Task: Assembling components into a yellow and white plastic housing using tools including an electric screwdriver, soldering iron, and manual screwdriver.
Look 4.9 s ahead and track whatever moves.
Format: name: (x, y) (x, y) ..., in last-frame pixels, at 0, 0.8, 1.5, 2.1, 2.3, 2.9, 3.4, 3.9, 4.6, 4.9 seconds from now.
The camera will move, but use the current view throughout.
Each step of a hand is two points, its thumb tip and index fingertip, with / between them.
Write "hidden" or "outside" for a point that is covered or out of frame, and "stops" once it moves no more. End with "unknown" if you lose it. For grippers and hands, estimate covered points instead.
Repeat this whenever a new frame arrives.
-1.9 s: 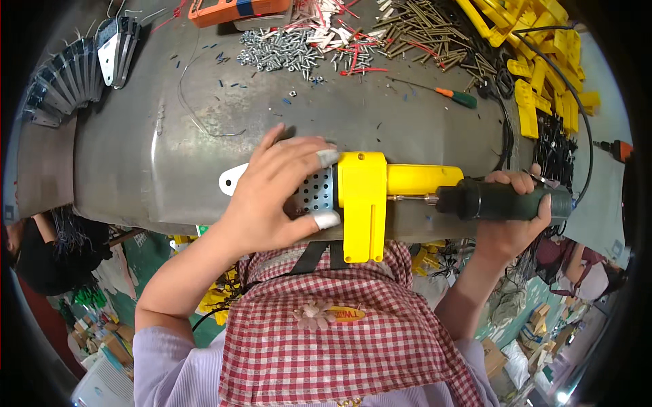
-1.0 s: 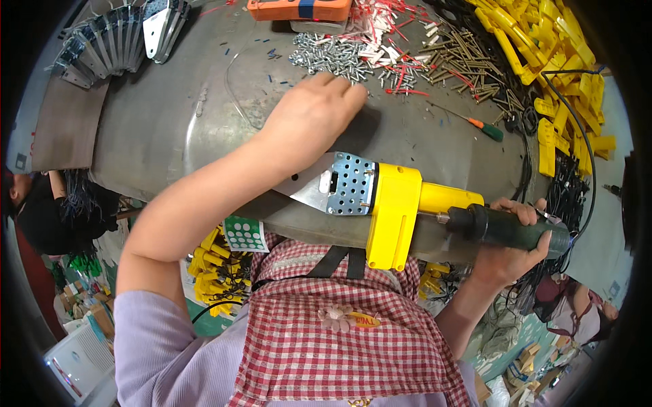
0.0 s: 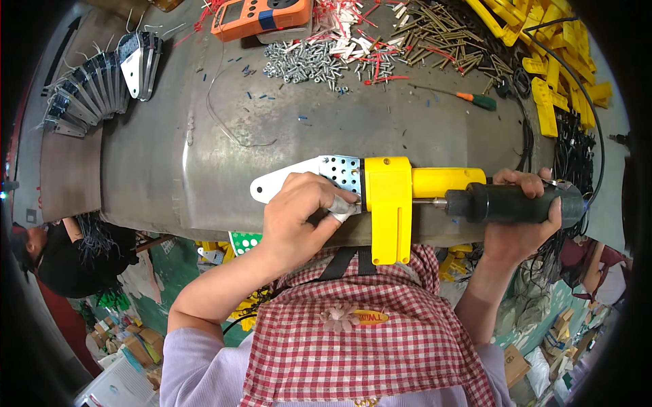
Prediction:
yellow pipe welder with metal plate and cord: (385, 185) (378, 187) (370, 183) (191, 137) (181, 130) (164, 134) (164, 134) (164, 134) (132, 187) (183, 287)
dark green electric screwdriver: (509, 203) (502, 205) (578, 167) (566, 149) stops
left hand: (336, 212)/(333, 207) (342, 213)/(342, 205) (315, 222)/(313, 178) (169, 175)/(168, 163) (175, 180)/(168, 169) (269, 248)/(269, 230) (260, 249)/(256, 238) (208, 224)/(193, 215) (118, 138)/(102, 113) (122, 272)/(122, 264)
right hand: (558, 202)/(548, 173) (553, 201)/(543, 174) (576, 156)/(584, 146) (412, 101)/(405, 80) outside outside (258, 240)/(248, 232) (201, 137)/(200, 130) outside outside

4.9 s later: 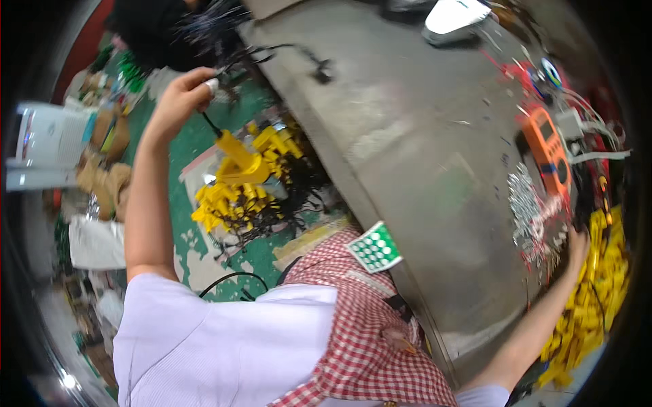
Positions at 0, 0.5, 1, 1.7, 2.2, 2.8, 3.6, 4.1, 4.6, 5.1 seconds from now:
metal heating plate with perforated base: (455, 15) (455, 15) (476, 27) (466, 234) (469, 246) (455, 257) (475, 287) stops
yellow T-shaped housing half: hidden hidden hidden hidden hidden hidden (547, 210) (520, 234) (521, 262) (518, 274)
black plastic ring gasket: hidden hidden (469, 306) (482, 299) (480, 325) (510, 320) (534, 315) stops
black plastic ring gasket: hidden hidden (474, 303) (483, 276) (473, 290) (460, 305) (473, 309) stops
long brass bolt: hidden hidden hidden hidden hidden hidden hidden (555, 315) (535, 292) (528, 293)
long brass bolt: hidden hidden hidden hidden hidden hidden hidden (554, 318) (524, 336) (522, 339)
left hand: (214, 85)/(220, 79) (281, 152)/(281, 143) (460, 62)/(468, 39) (459, 280)/(496, 274) (477, 299)/(482, 291) (447, 296)/(483, 292) (527, 236)/(542, 207) (516, 243)/(518, 202) (516, 273)/(523, 229) (514, 284)/(529, 242)
right hand: (569, 225)/(578, 224) (559, 256)/(567, 249) (451, 324)/(464, 318) (475, 309)/(492, 301) (458, 328)/(507, 321) (481, 302)/(516, 283) (537, 328)/(539, 330) (554, 307)/(558, 305) (534, 304)/(544, 300) (526, 314)/(539, 303)

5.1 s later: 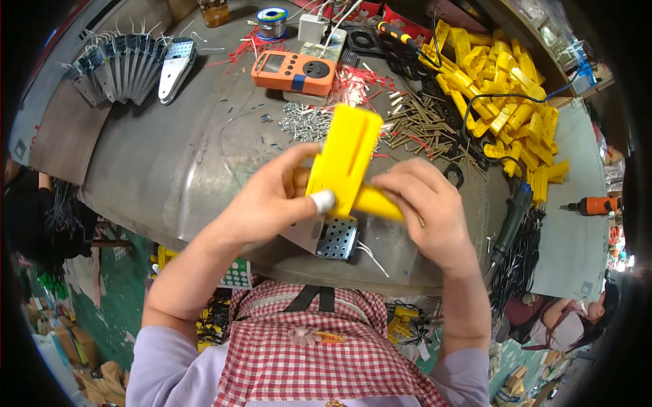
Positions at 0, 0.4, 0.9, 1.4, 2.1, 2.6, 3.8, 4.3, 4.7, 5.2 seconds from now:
yellow T-shaped housing half: (336, 185) (345, 182) (338, 168) (354, 175) (365, 193) (361, 199) (384, 239) (380, 244) (387, 247) (369, 245)
long brass bolt: (369, 185) (310, 189) (304, 177) (320, 200) (328, 186) hidden (361, 226) hidden hidden hidden
long brass bolt: (420, 219) (405, 219) (378, 190) (399, 184) hidden hidden (359, 233) hidden hidden hidden
left hand: (333, 198)/(330, 151) (349, 198)/(343, 155) (337, 183)/(333, 143) (360, 206)/(331, 157) (365, 207)/(358, 160) (362, 209)/(366, 193) (335, 260)/(359, 214) (336, 262)/(361, 217) (352, 269)/(373, 221) (349, 267)/(362, 220)
right hand: (397, 198)/(389, 179) (384, 196)/(383, 161) (393, 211)/(400, 196) (418, 172)/(433, 172) (417, 206)/(420, 175) (397, 235)/(396, 201) (413, 263)/(409, 231) (405, 268)/(407, 235) (404, 270)/(411, 244) (501, 237)/(522, 229)

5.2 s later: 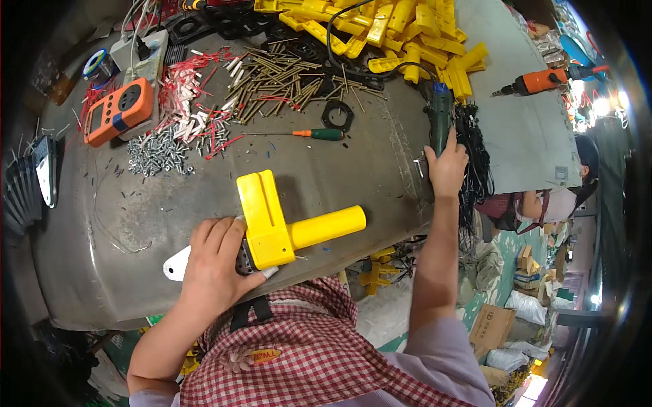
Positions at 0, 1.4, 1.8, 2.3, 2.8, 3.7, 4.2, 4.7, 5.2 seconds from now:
dark green electric screwdriver: (441, 127) (386, 195) (376, 197) (372, 201) (378, 202) (406, 209) (394, 219) stops
black plastic ring gasket: hidden (251, 249) (243, 257) (245, 263) (242, 259) (246, 235) (247, 245) stops
left hand: (263, 271)/(242, 222) (262, 270)/(234, 219) (192, 199)/(193, 191) (222, 257)/(212, 252) (223, 256)/(214, 250) (247, 252)/(229, 211) (182, 179)/(182, 166) (208, 251)/(201, 246) (234, 271)/(228, 272)
right hand: (433, 149)/(454, 131) (430, 175)/(410, 155) (421, 171)/(398, 151) (418, 177)/(400, 161) (428, 178)/(408, 158) (454, 188)/(435, 168) (441, 202)/(424, 176) (440, 201)/(422, 176) (438, 203)/(422, 182)

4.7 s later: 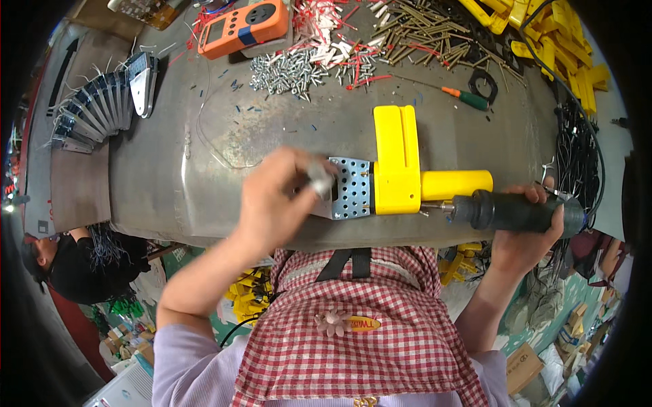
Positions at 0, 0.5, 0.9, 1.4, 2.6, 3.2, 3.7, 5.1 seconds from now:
dark green electric screwdriver: (514, 213) (514, 214) (515, 215) (514, 212) (512, 207) (510, 211) (514, 209) (546, 119)
metal heating plate with perforated base: (326, 190) (317, 184) (316, 185) (318, 183) (317, 189) (313, 188) (311, 184) (300, 198)
yellow T-shaped housing half: (397, 185) (394, 187) (393, 188) (395, 186) (394, 183) (392, 186) (390, 183) (370, 214)
black plastic ring gasket: (372, 188) (369, 190) (368, 190) (370, 188) (368, 187) (367, 190) (364, 186) (347, 202)
left hand: (326, 183)/(321, 176) (346, 213)/(342, 211) (352, 217)/(345, 210) (343, 216)/(351, 202) (344, 208)/(349, 199) (352, 216)/(351, 205) (350, 221)/(352, 205) (517, 279)/(547, 200)

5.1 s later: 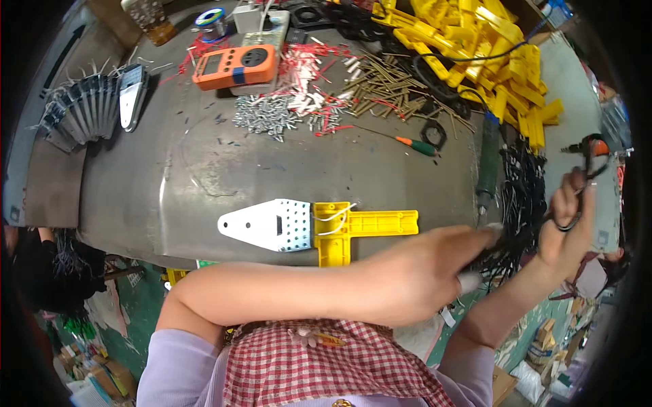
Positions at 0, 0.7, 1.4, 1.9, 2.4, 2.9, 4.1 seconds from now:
black power cord: (576, 193) (419, 139) (426, 156) (416, 151) (425, 160) stops
small white insulating sleeve: hidden hidden (322, 164) (351, 186) (362, 187) (366, 198) (368, 213)
left hand: (463, 287)/(485, 223) (303, 107)/(302, 93) (331, 173)/(330, 157) (336, 192)/(340, 181) (286, 101)/(304, 90) (324, 156)/(334, 142) (353, 189)/(358, 172)
right hand: (591, 185)/(584, 169) (365, 161)/(365, 159) (380, 185)/(381, 177) (368, 194)/(365, 181) (376, 181)/(366, 179) (378, 175)/(370, 177) (369, 194)/(380, 186)

